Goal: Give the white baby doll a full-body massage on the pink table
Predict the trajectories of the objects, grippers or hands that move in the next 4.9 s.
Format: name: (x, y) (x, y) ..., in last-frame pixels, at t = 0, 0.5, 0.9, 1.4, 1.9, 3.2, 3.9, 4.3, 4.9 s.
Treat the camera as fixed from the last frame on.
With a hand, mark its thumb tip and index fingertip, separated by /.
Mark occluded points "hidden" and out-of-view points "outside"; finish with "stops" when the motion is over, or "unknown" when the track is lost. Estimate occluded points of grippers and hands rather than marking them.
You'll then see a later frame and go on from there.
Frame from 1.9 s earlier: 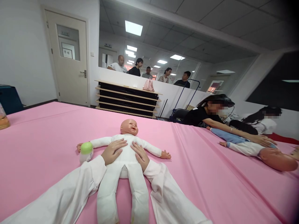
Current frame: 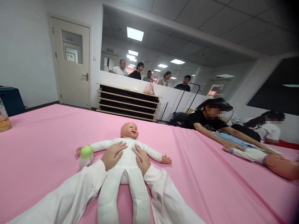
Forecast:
left hand: (123, 152)/(128, 147) (119, 149)/(124, 148) (119, 149)/(124, 148) (118, 151)/(123, 149) (129, 161)/(133, 164) (131, 160)/(135, 163) (130, 162)/(132, 167) (130, 160)/(137, 161) (131, 166)/(139, 167)
right hand: (137, 155)/(132, 150) (138, 158)/(131, 153) (134, 157)/(135, 150) (137, 158)/(131, 153) (127, 146)/(119, 147) (128, 145)/(123, 149) (128, 145)/(122, 150) (126, 145)/(119, 147) (125, 146)/(117, 147)

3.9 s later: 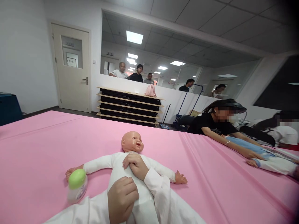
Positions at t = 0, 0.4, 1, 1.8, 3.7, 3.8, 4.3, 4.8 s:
white baby doll: (129, 175) (129, 175) (129, 176) (130, 175) (130, 185) (130, 185) (130, 182) (130, 181)
left hand: (135, 194)/(138, 200) (134, 189)/(143, 191) (136, 200)/(147, 202) (140, 202)/(151, 203) (116, 182)/(124, 173) (115, 180)/(122, 171) (113, 166)/(116, 157) (112, 167)/(115, 158)
right hand: (131, 163)/(124, 169) (128, 162)/(120, 165) stops

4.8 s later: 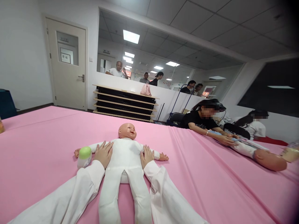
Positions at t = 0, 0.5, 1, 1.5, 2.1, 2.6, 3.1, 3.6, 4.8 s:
left hand: (111, 149)/(113, 143) (111, 149)/(113, 143) (110, 150)/(113, 144) (120, 166)/(128, 161) (122, 166)/(126, 165) (123, 169)/(131, 165) (127, 175)/(135, 173) (128, 171)/(135, 165) (128, 165)/(133, 159)
right hand: (140, 150)/(145, 148) (136, 151)/(140, 148) (134, 152)/(135, 148) (132, 159)/(131, 152) (135, 154)/(133, 155) (136, 154)/(132, 152) (132, 156)/(128, 157) (125, 145)/(122, 145) (131, 148)/(125, 146)

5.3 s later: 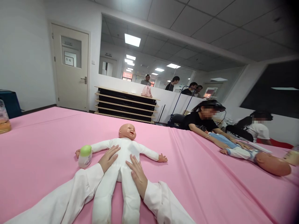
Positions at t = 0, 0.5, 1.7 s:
left hand: (117, 154)/(119, 148) (107, 156)/(110, 150) (128, 158)/(132, 149)
right hand: (132, 170)/(125, 161) (138, 167)/(138, 160) (129, 157)/(128, 149)

